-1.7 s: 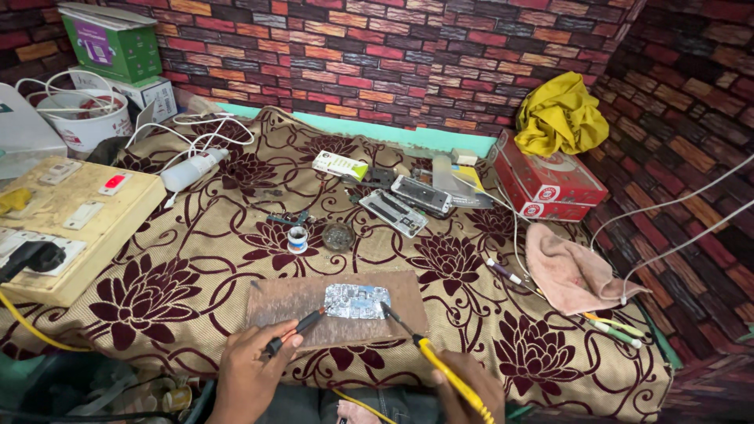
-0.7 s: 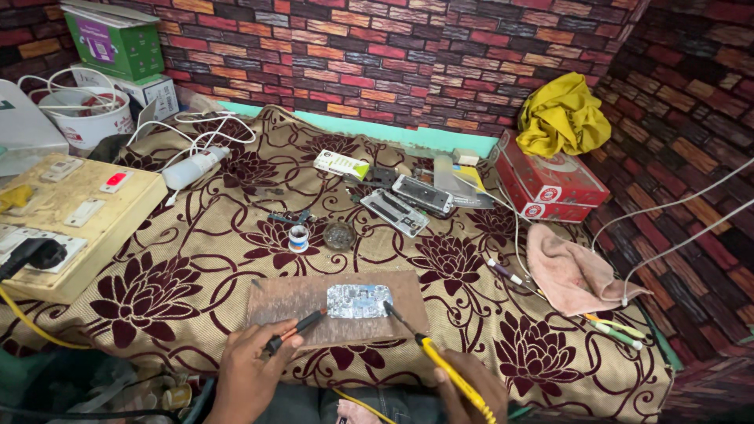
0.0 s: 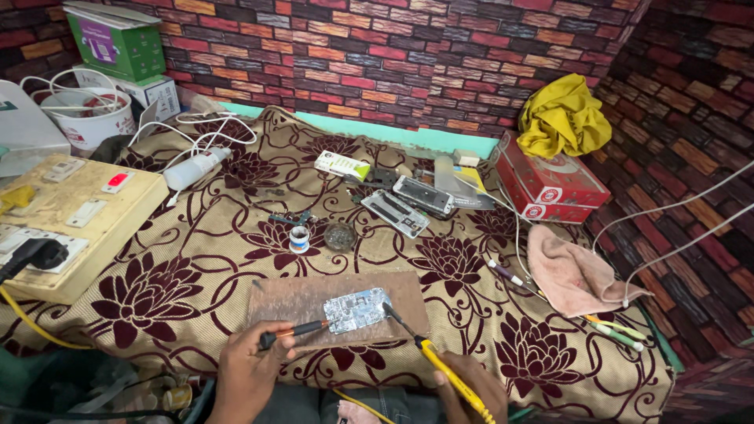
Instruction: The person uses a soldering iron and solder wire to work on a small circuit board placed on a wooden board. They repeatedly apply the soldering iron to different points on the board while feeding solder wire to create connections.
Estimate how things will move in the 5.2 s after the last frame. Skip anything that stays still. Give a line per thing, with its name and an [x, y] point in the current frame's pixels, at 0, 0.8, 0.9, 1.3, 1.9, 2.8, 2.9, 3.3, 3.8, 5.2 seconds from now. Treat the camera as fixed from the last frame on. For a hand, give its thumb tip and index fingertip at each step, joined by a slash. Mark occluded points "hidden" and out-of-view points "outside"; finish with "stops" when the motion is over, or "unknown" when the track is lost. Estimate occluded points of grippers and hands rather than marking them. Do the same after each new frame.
yellow soldering iron: [437, 359] [436, 359] [436, 359] [437, 357] [437, 359] [422, 352] [427, 355] [423, 356] [424, 356] [427, 287]
black and orange screwdriver: [297, 331] [296, 330] [296, 329] [295, 328] [295, 329] [301, 327] [302, 326] [299, 324] [294, 306] [316, 287]
left hand: [293, 336]/[290, 328] [293, 336]/[290, 327] [292, 336]/[290, 327] [290, 335]/[288, 325] [291, 334]/[289, 326] [301, 341]/[291, 322] [301, 340]/[290, 323] [305, 335]/[295, 315] [290, 298]/[285, 310] [313, 278]/[302, 291]
right hand: [439, 371]/[441, 357] [438, 370]/[443, 354] [438, 370]/[443, 352] [440, 367]/[446, 352] [440, 370]/[444, 354] [409, 369]/[413, 346] [410, 372]/[416, 346] [409, 374]/[416, 344] [425, 374]/[431, 352] [461, 278]/[431, 289]

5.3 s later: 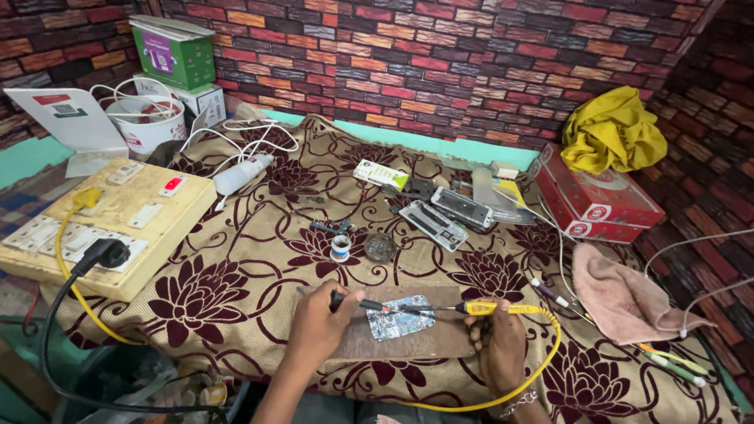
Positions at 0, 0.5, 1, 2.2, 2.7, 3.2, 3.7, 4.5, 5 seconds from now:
black and orange screwdriver: [363, 303] [362, 302] [363, 303] [363, 304] [362, 302] [362, 303] [358, 305] [358, 295] [345, 305]
left hand: [360, 294]/[346, 305] [359, 294]/[347, 310] [361, 297]/[347, 307] [361, 299]/[349, 306] [358, 297]/[347, 306] [356, 300]/[349, 305] [352, 304]/[350, 298] [353, 298]/[348, 296] [342, 295]/[339, 306]
right hand: [506, 301]/[474, 311] [500, 303]/[476, 321] [495, 302]/[473, 304] [488, 304]/[466, 311] [489, 306]/[466, 314] [488, 306]/[466, 315] [485, 307]/[464, 317] [485, 307]/[465, 314] [492, 306]/[468, 312]

